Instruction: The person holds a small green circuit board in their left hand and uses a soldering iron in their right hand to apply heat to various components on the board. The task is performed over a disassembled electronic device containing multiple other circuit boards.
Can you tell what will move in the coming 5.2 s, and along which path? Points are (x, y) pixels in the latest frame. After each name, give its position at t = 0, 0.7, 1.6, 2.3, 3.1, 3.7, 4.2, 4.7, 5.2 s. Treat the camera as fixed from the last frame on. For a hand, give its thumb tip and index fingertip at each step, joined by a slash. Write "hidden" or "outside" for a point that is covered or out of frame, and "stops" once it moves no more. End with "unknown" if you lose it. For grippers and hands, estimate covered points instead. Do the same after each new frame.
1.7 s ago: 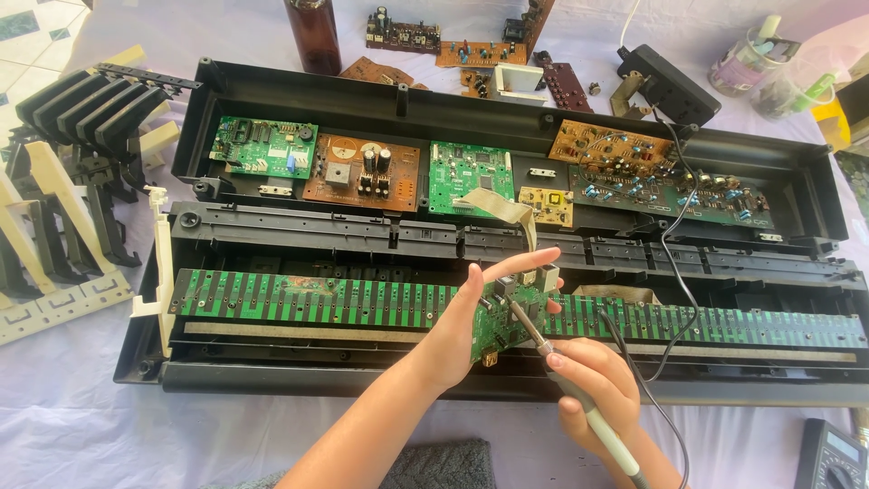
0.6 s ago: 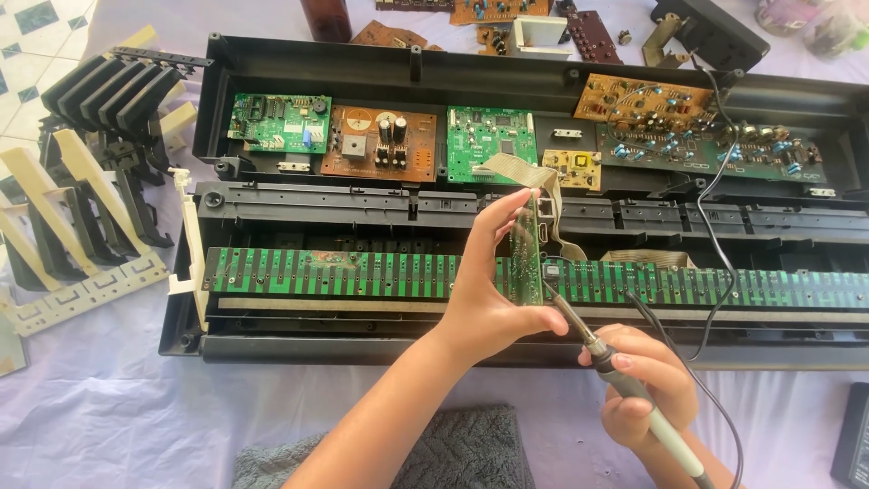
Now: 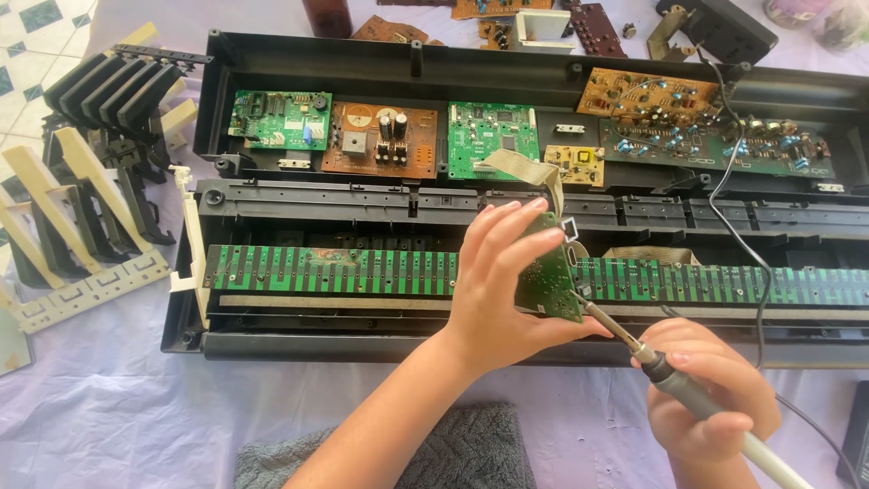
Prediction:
soldering iron: (693, 397) (710, 395) (705, 393) (697, 393) (693, 392) (753, 396) (668, 385) (648, 398) (640, 406)
left hand: (604, 332)/(558, 236) (606, 300)/(585, 252) (593, 282)/(577, 247) (587, 282)/(569, 239) (586, 285)/(563, 235) (595, 292)/(556, 230) (499, 275)/(569, 229) (524, 286)/(576, 235) (521, 287)/(575, 236)
right hand: (742, 426)/(679, 360) (737, 387)/(686, 351) (726, 380)/(679, 344) (714, 378)/(671, 345) (705, 371)/(667, 344) (803, 400)/(743, 359) (689, 388)/(640, 350) (646, 388)/(612, 357) (631, 403)/(609, 361)

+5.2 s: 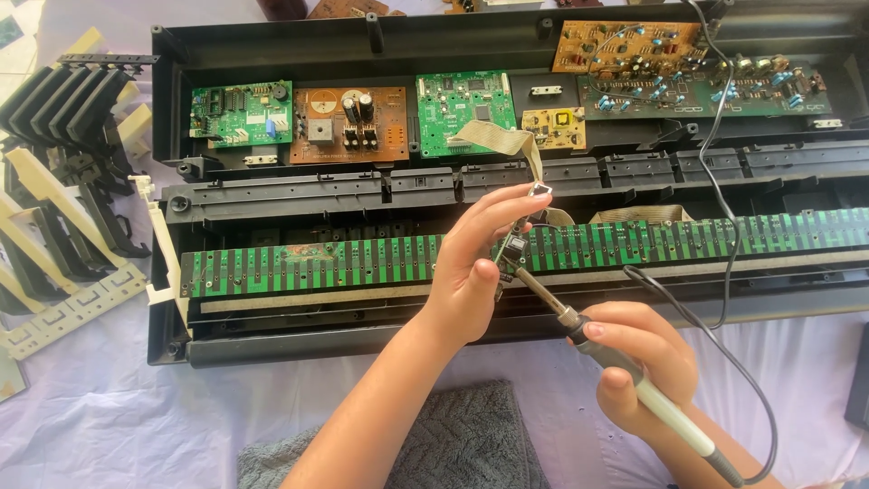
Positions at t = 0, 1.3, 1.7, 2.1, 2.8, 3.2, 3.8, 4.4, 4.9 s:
small green circuit board: (511, 249) (526, 255) (530, 258) (530, 258) (529, 253) (531, 250) (530, 251) (531, 256) (531, 264)
soldering iron: (627, 375) (676, 350) (685, 338) (682, 335) (671, 350) (670, 367) (665, 367) (672, 370) (681, 345)
left hand: (483, 268)/(545, 205) (504, 282)/(569, 223) (505, 283)/(572, 228) (506, 279)/(571, 226) (511, 272)/(567, 221) (515, 274)/(566, 220) (512, 273)/(565, 220) (498, 272)/(570, 228) (487, 267)/(573, 230)
right hand: (617, 374)/(594, 332) (695, 330)/(631, 318) (699, 312)/(634, 303) (693, 307)/(631, 303) (696, 336)/(631, 318) (696, 361)/(634, 330) (682, 356)/(627, 329) (702, 369)/(628, 333) (734, 340)/(644, 320)

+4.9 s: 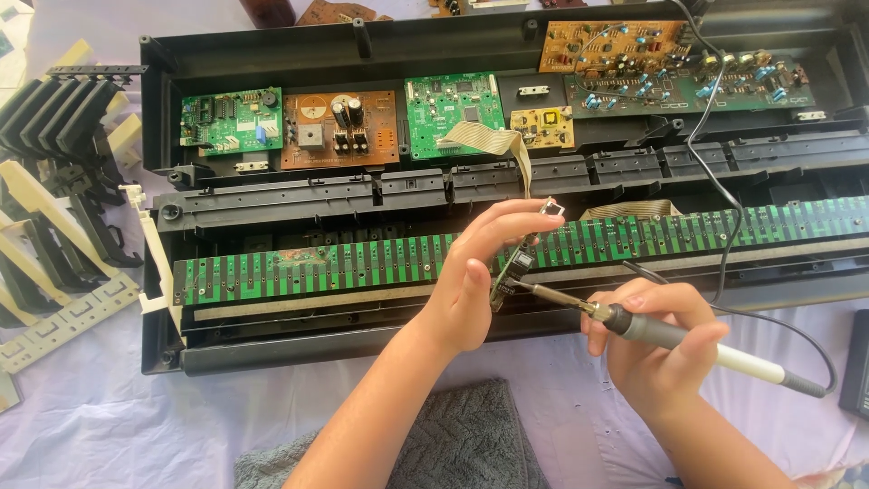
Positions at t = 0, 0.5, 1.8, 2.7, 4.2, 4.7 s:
small green circuit board: (515, 261) (512, 261) (431, 227) (431, 230) (446, 233) (462, 255)
soldering iron: (665, 337) (650, 333) (550, 376) (579, 335) (581, 319) (588, 318)
left hand: (469, 264)/(557, 227) (466, 251)/(557, 223) (365, 212)/(431, 172) (348, 209)/(414, 170) (382, 205)/(454, 177) (421, 224)/(481, 189)
right hand: (716, 330)/(629, 313) (684, 326)/(609, 308) (541, 381)/(523, 344) (589, 335)/(551, 302) (562, 304)/(545, 293) (575, 296)/(552, 294)

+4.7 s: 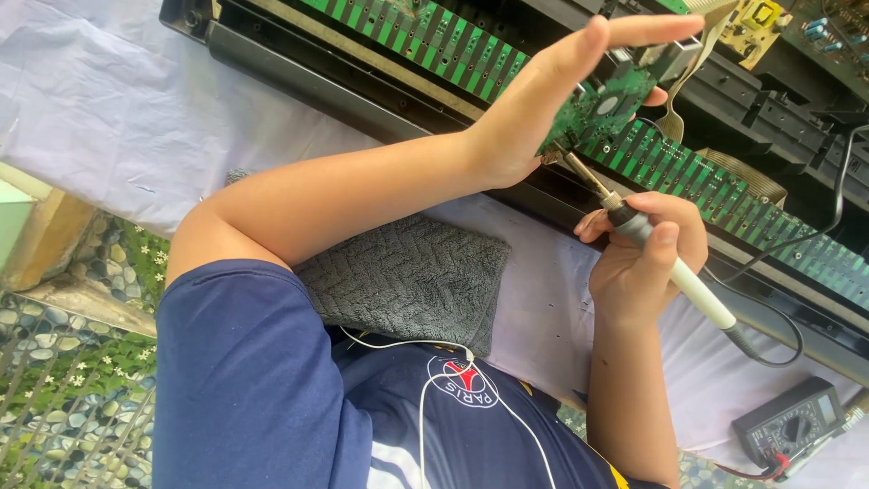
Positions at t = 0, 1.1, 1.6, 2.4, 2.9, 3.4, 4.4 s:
small green circuit board: (604, 103) (592, 109) (574, 136) (556, 118) (561, 105) (562, 96) (565, 94)
soldering iron: (654, 250) (647, 249) (643, 257) (614, 260) (617, 256) (619, 261) (625, 260)
left hand: (600, 28)/(691, 33) (599, 117)/(649, 98) (585, 104)/(644, 95) (522, 5)/(624, 45) outside/(623, 29) outside/(623, 21) outside/(622, 13)
right hand: (667, 223)/(632, 208) (649, 216)/(612, 214) (642, 221)/(605, 214) (604, 239)/(597, 209) (601, 228)/(594, 210) (584, 231)/(585, 206) (598, 231)/(591, 207)

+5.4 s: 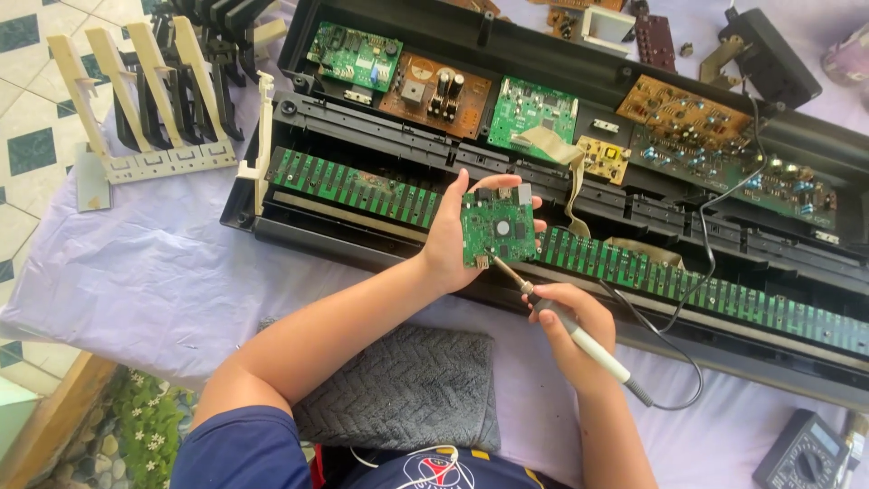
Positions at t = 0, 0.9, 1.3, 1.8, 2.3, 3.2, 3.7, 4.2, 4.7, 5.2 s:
soldering iron: (568, 327) (572, 325) (568, 319) (570, 323) (570, 324) (575, 322) (575, 320) (582, 320) (593, 324) (595, 319)
right hand: (540, 307)/(534, 291) (547, 303)/(539, 291) (547, 301)/(538, 288) (546, 305)/(539, 294) (548, 308)/(540, 295) (565, 304)/(551, 293) (561, 305)/(549, 292) (571, 301)/(560, 289) (581, 302)/(569, 293) (591, 301)/(576, 291)

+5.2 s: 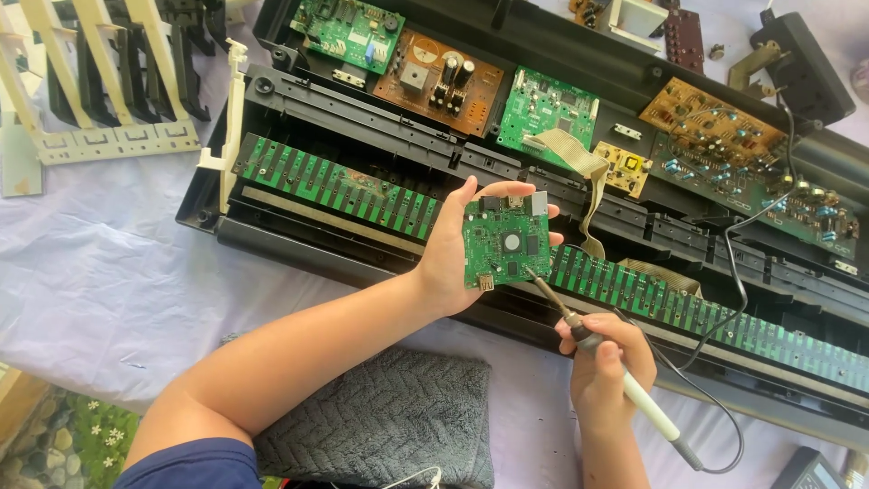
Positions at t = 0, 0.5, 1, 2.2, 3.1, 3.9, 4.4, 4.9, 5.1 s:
soldering iron: (608, 364) (604, 362) (589, 364) (600, 367) (598, 360) (594, 360) (594, 362) (591, 358) (590, 356)
left hand: (476, 180)/(531, 193) (499, 194)/(549, 194) (493, 190)/(540, 196) (476, 181)/(529, 192) (477, 182)/(528, 192) stops
right hand: (606, 343)/(588, 328) (596, 340)/(579, 329) (582, 341)/(564, 331) (595, 346)/(575, 332) stops

